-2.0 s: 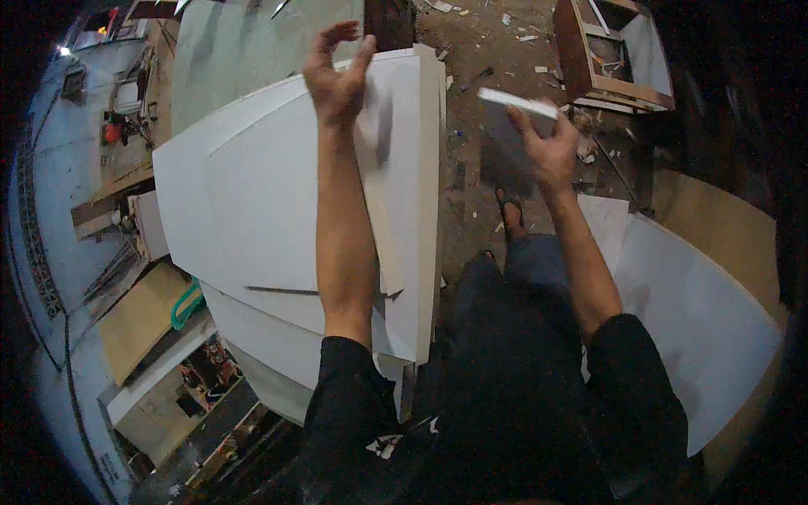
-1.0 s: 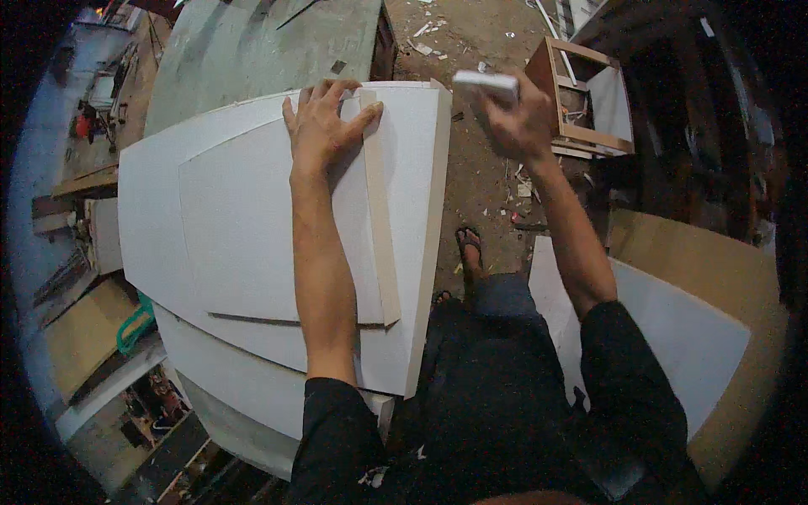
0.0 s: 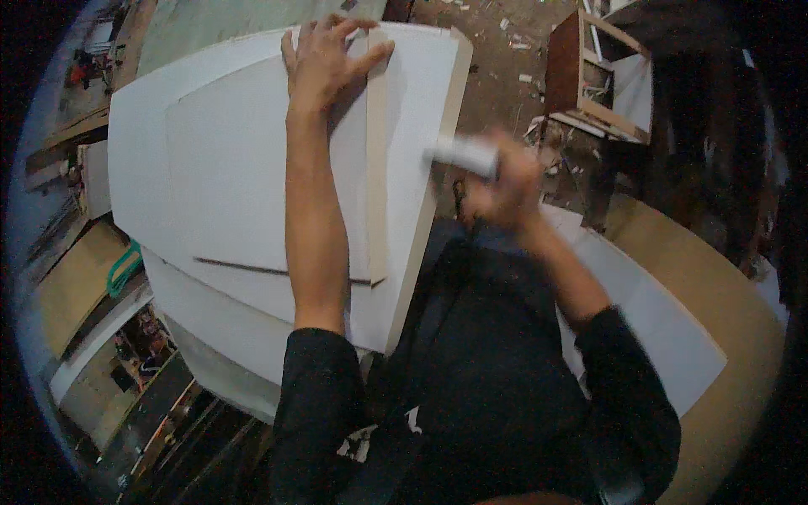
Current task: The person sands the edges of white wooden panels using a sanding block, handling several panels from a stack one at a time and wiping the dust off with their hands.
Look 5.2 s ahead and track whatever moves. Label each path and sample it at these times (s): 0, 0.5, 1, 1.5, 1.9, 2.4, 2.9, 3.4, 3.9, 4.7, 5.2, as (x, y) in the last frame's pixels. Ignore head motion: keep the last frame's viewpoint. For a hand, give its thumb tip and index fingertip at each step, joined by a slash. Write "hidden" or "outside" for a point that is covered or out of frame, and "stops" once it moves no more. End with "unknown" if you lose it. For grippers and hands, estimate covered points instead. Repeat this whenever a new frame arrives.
white sanding block: (462, 157) (427, 245) (431, 252) (392, 351) (413, 321) (410, 339) (398, 336) (403, 319) (393, 349) stops
large white wooden panel: (170, 183) (170, 183) (266, 277) (266, 277) (265, 280) (263, 280) (265, 276) (264, 263) (260, 258) (254, 249) (251, 266)
left hand: (392, 48)/(371, 21) (364, 59)/(343, 43) (346, 312)/(330, 300) (346, 303)/(338, 291) (346, 309)/(356, 307) (346, 312)/(367, 298) (355, 309)/(374, 293) (357, 300)/(376, 279) (353, 297)/(366, 275) (350, 292)/(372, 274) (350, 314)/(369, 288)
right hand: (469, 161)/(479, 143) (439, 258)/(441, 231) (428, 261)/(445, 243) (390, 348)/(407, 346) (404, 330)/(425, 325) (409, 343)/(424, 342) (394, 342)/(412, 337) (398, 327)/(418, 323) (384, 350)/(404, 342) (386, 353)/(405, 349) (381, 345)/(405, 339)

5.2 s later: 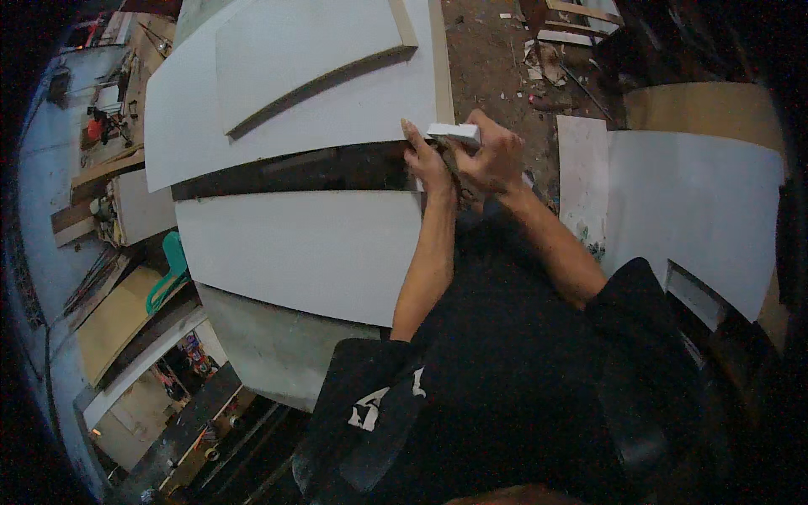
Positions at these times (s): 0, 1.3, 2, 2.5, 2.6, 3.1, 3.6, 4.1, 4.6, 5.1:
white sanding block: (453, 134) (449, 67) outside outside outside outside outside outside (443, 8) (445, 10)
small white wooden panel: (306, 44) (306, 44) (302, 56) (313, 61) (313, 64) (320, 68) (324, 76) (320, 65) (322, 68) (327, 68)
large white wooden panel: (300, 120) (216, 101) (205, 95) stops
left hand: (404, 124)/(419, 122) (400, 145)/(412, 148) (250, 109)/(223, 143) (231, 108)/(209, 134) (226, 106)/(205, 131) (221, 107)/(202, 131) (229, 112)/(215, 137) outside outside outside
right hand: (444, 132)/(466, 122) (456, 64)/(463, 53) outside outside outside outside outside outside (434, 0)/outside (437, 10)/(463, 10)

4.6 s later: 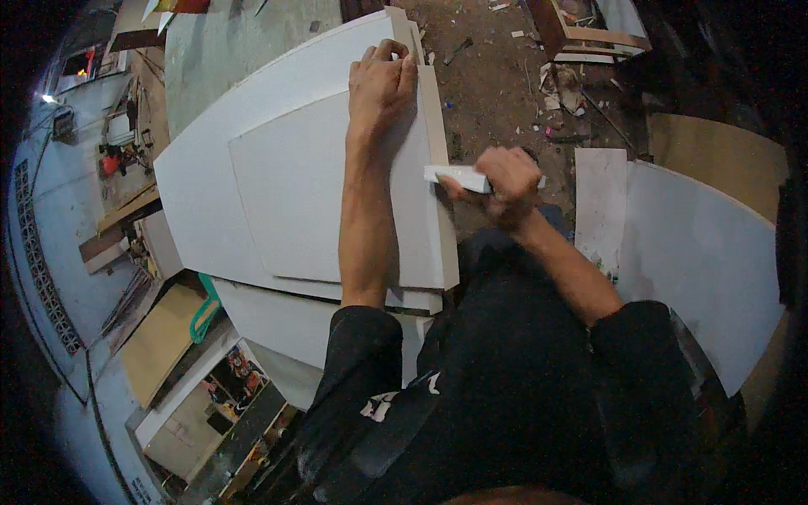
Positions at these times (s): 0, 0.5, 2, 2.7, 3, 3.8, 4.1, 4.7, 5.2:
white sanding block: (456, 179) (458, 173) (423, 38) (470, 256) (474, 265) (485, 287) (477, 244) (476, 165) (456, 107)
left hand: (410, 59)/(409, 72) (407, 50)/(414, 70) (390, 57)/(394, 68) (390, 49)/(382, 66) (391, 53)/(380, 59) (399, 57)/(386, 62) (403, 55)/(390, 59) (406, 58)/(395, 65) (398, 57)/(387, 61)
right hand: (444, 171)/(476, 155) (448, 177)/(480, 169) (439, 50)/(441, 30) (477, 253)/(466, 234) (458, 118)/(463, 92) (494, 286)/(486, 273) (487, 250)/(480, 232) (479, 195)/(479, 171) (458, 128)/(464, 100)

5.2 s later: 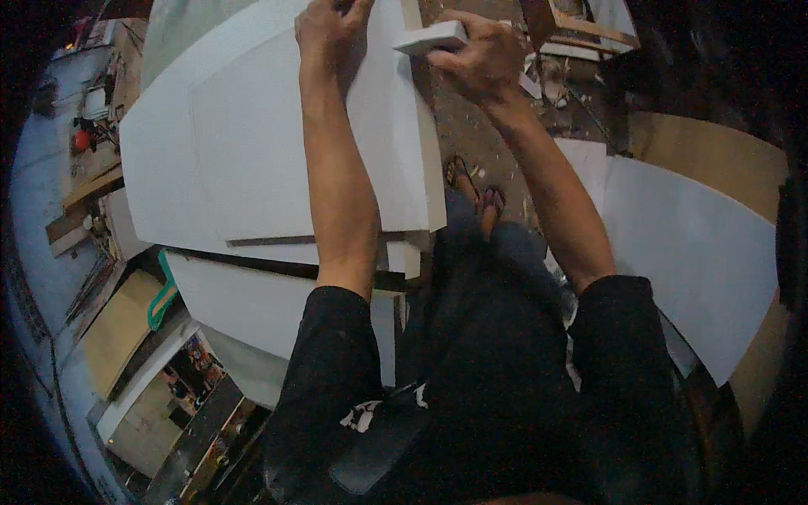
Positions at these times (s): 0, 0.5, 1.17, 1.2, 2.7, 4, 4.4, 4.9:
white sanding block: (429, 39) (436, 35) (467, 71) (463, 73) (595, 182) outside outside outside
small white wooden panel: (300, 133) (313, 125) (310, 118) (309, 115) (281, 127) (283, 114) stops
left hand: outside/(362, 4) (383, 2)/(373, 8) (463, 144)/(410, 106) (455, 144)/(404, 108) (397, 112)/(359, 93) (365, 49)/(318, 63) (430, 101)/(412, 147) (453, 237)/(447, 261)
right hand: (431, 58)/(438, 35) (447, 58)/(451, 41) (480, 32)/(449, 29) (471, 32)/(439, 30) (597, 186)/(600, 183) outside outside outside

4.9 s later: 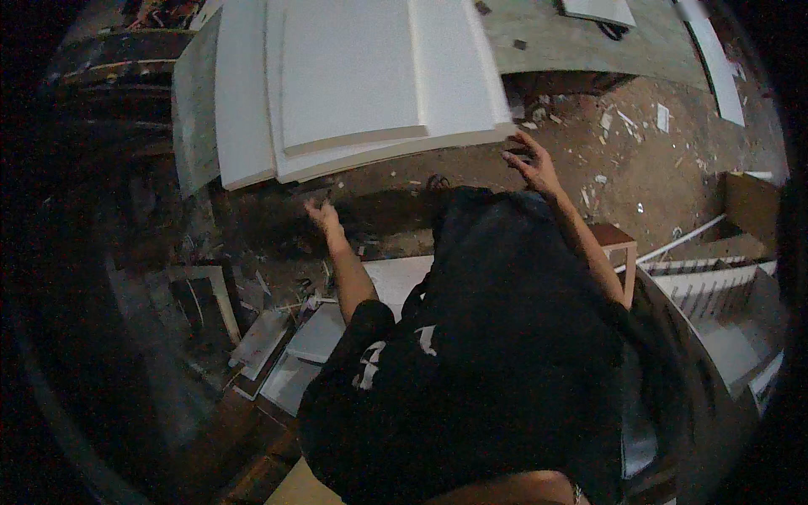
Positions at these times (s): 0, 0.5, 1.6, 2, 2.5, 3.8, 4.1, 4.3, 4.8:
large white wooden panel: (442, 57) (487, 49) outside (470, 44) (479, 34) (459, 40) (461, 47) (458, 39) (464, 45)
left hand: (334, 193)/(318, 194) (340, 169)/(331, 164) (334, 168)/(322, 162) (346, 162)/(327, 155) (345, 161)/(317, 153) (317, 176)/(292, 170) (317, 174)/(295, 169) (317, 173)/(296, 167) (304, 174)/(286, 170)
right hand: (519, 149)/(522, 132) (545, 137)/(552, 123) (530, 134)/(543, 117) (533, 125)/(546, 109) (523, 129)/(547, 110) (517, 139)/(539, 118) (523, 140)/(547, 121) (528, 139)/(554, 123) (507, 149)/(529, 124)

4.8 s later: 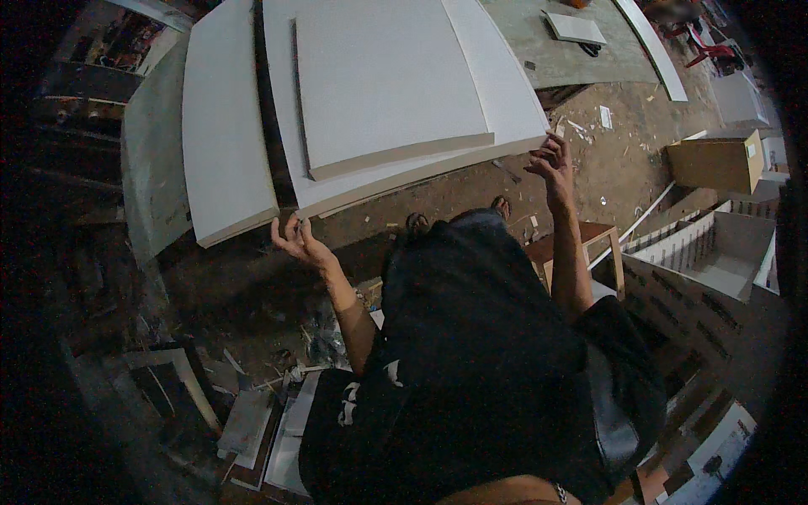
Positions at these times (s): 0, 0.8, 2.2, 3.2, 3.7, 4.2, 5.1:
large white wooden panel: (492, 63) (310, 112) stops
left hand: (305, 220)/(277, 220) (318, 180)/(282, 167) (237, 246)/(211, 253) (221, 245)/(195, 241) (210, 245)/(182, 242) (211, 240)/(186, 233) (242, 259)/(237, 245)
right hand: (536, 158)/(546, 134) (496, 144)/(497, 127) (321, 253)/(315, 238) (303, 217)/(314, 211) (295, 219)/(311, 208) (289, 213)/(311, 198) (380, 243)/(384, 247)

